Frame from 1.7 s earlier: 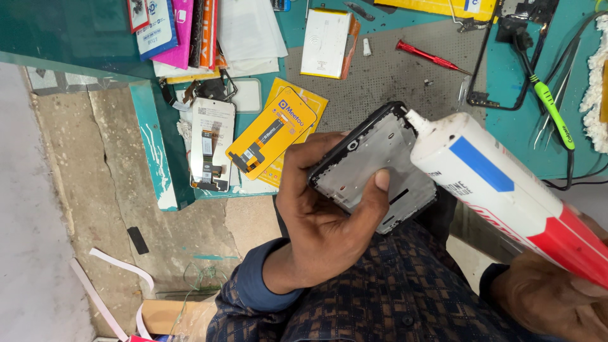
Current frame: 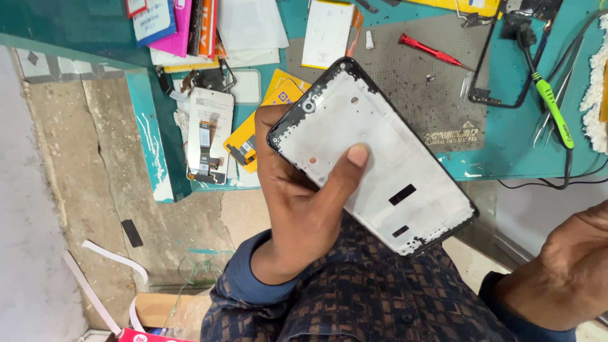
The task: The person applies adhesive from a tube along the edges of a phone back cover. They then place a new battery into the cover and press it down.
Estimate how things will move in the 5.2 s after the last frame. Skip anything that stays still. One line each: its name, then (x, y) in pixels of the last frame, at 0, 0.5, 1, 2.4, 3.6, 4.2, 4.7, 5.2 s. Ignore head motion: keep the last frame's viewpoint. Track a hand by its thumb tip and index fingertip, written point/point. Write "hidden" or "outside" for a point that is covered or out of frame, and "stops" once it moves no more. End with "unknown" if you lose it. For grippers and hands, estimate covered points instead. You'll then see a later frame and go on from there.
phone frame with silver plate and black rim: (372, 158) (373, 158) (370, 156) (358, 149) (367, 120) (381, 123) (387, 130) (387, 130)
red and white adhesive tube: hidden hidden hidden hidden (597, 166) (589, 161) (358, 183) (311, 171)
left hand: (362, 151)/(314, 125) (357, 151)/(310, 134) (356, 150)/(308, 136) (328, 141)/(289, 128) (353, 112)/(327, 98) (366, 122)/(332, 97) (375, 228)/(344, 139) (340, 172)/(331, 157)

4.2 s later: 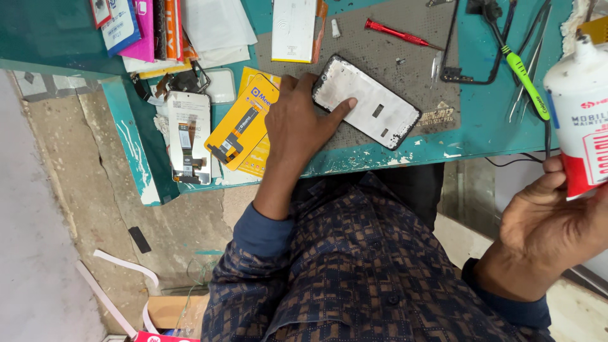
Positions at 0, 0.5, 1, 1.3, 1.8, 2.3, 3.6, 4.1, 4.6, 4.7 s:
red and white adhesive tube: (581, 119) (349, 164) (299, 155) (317, 164) (349, 198) (366, 205) (364, 209) (365, 208) (365, 202) (360, 198)
small white tube cap: (335, 28) (335, 28) (333, 19) (339, 26) (434, 110) (439, 123) (395, 152) (395, 150) (383, 143) (368, 154)
left hand: (352, 102)/(316, 80) (358, 197)/(323, 114) (328, 153)/(319, 140) (345, 165)/(337, 149) (378, 215)/(374, 192) (398, 233)/(387, 204) (396, 236)/(390, 200) (394, 235)/(391, 200) (393, 227)/(389, 202) (389, 218)/(386, 198)
right hand: outside/(585, 167) (405, 163)/(389, 153) (336, 24)/(347, 15) (351, 29)/(347, 17) (435, 118)/(434, 102) (439, 128)/(445, 116) (405, 151)/(411, 136) (405, 150)/(411, 136) (397, 145)/(391, 123) (384, 155)/(373, 136)

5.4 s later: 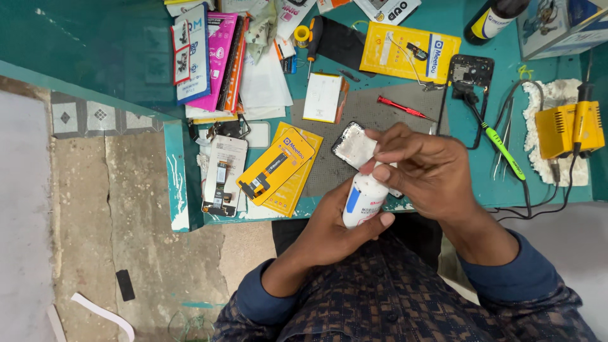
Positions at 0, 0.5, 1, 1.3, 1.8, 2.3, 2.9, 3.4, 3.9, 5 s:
phone frame with silver plate and black rim: (363, 152) (363, 152) (363, 152) (363, 152) (363, 152) (376, 155) (373, 160) (364, 162) (354, 161) (349, 162)
red and white adhesive tube: (364, 200) (358, 190) (357, 185) (300, 109) (275, 95) (275, 100) stops
small white tube cap: (377, 163) (371, 157) (373, 154) (350, 123) (310, 71) stops
left hand: (388, 219)/(384, 191) (382, 204)/(373, 172) (373, 192)/(359, 164) (306, 125)/(292, 97) (302, 114)/(295, 87) (344, 165)/(310, 141) (345, 150)/(337, 140) (340, 148)/(334, 139) (328, 151)/(325, 143) (322, 155)/(325, 145)
right hand: (375, 171)/(377, 165) (371, 163)/(366, 144) (368, 159)/(359, 157) (424, 140)/(430, 110) (373, 198)/(406, 137) (377, 195)/(406, 147) (373, 202)/(410, 172) (370, 202)/(405, 173) (365, 200)/(396, 171) (366, 201)/(398, 174)

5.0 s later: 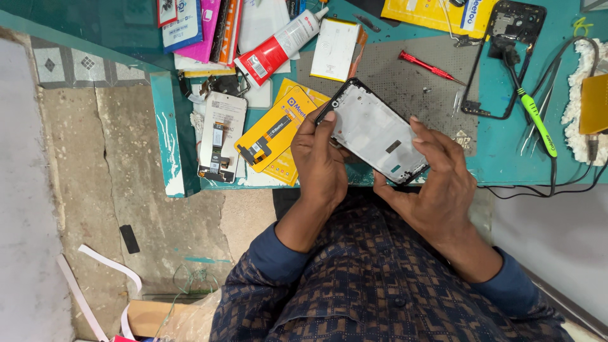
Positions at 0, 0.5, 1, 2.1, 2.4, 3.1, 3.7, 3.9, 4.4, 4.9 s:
phone frame with silver plate and black rim: (374, 132) (373, 133) (373, 134) (374, 137) (372, 137) (374, 140) (378, 139) (387, 151) (400, 165) (399, 161)
left hand: (329, 117)/(334, 105) (329, 117)/(332, 106) (327, 118)/(331, 108) (333, 128)/(332, 113) (330, 125)/(332, 118) (346, 128)/(337, 108) (351, 128)/(340, 106) (368, 138)/(359, 116) (386, 149)/(379, 124) (380, 140)/(374, 121)
right hand: (376, 171)/(417, 144) (374, 171)/(415, 145) (374, 171)/(415, 147) (377, 177)/(425, 156) (375, 178)/(420, 156) (375, 183)/(421, 146) (383, 195)/(428, 147) (407, 153)/(419, 142) (386, 132)/(398, 121) (380, 128)/(386, 113)

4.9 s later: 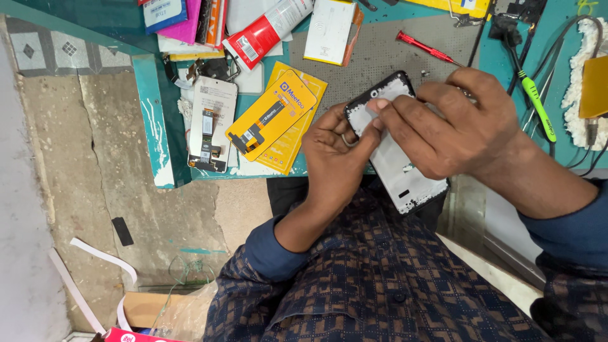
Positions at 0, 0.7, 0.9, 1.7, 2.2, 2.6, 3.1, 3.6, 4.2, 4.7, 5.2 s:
phone frame with silver plate and black rim: (396, 144) (364, 135) (360, 138) (362, 140) (363, 134) (360, 131) (347, 138) (328, 141) (324, 146) (233, 170) (239, 169)
left hand: (376, 124)/(370, 104) (325, 108)/(330, 97) (324, 112)/(326, 98) (330, 114)/(330, 98) (326, 106)/(328, 92) (322, 102)/(328, 93) (304, 115)/(308, 102) (282, 122)/(285, 110) (283, 132)/(284, 120) (198, 176)/(184, 160) (199, 172)/(188, 156)
right hand: (377, 109)/(383, 93) (464, 95)/(472, 89) (451, 95)/(457, 90) (426, 117)/(441, 106) (432, 113)/(448, 103) (444, 111)/(458, 100) (459, 97)/(465, 90) (373, 52)/(381, 37) (271, 39)/(243, 19) (294, 118)/(283, 92) (306, 129)/(279, 85)

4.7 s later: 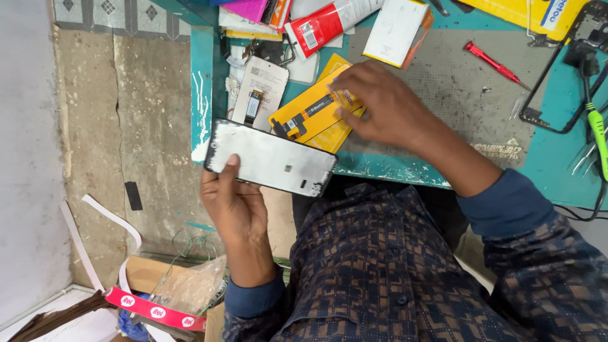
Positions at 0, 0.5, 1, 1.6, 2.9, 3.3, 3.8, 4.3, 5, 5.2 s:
phone frame with silver plate and black rim: (270, 159) (276, 158) (250, 160) (319, 163) (396, 100) (450, 211) (445, 222) (444, 209) (440, 205) (441, 202)
yellow Meetoo replacement screen with flex cable: (318, 108) (318, 109) (329, 109) (418, 73) (531, 75) (579, 64) (560, 60) (526, 58) (504, 67) (502, 66)
left hand: (235, 159)/(223, 141) (238, 156)/(229, 138) (208, 163)/(201, 143) (283, 144)/(276, 119) (358, 80)/(353, 59) (448, 157)/(466, 132) (455, 167)/(476, 141) (452, 154)/(477, 122) (449, 151)/(470, 124) (447, 147)/(469, 118)
right hand: (338, 115)/(332, 87) (346, 128)/(328, 79) (366, 126)/(351, 81) (441, 98)/(467, 45) (579, 82)/(521, 54) outside/(580, 23) outside/(543, 28) (524, 111)/(503, 38) (505, 120)/(486, 48) (516, 112)/(480, 44)

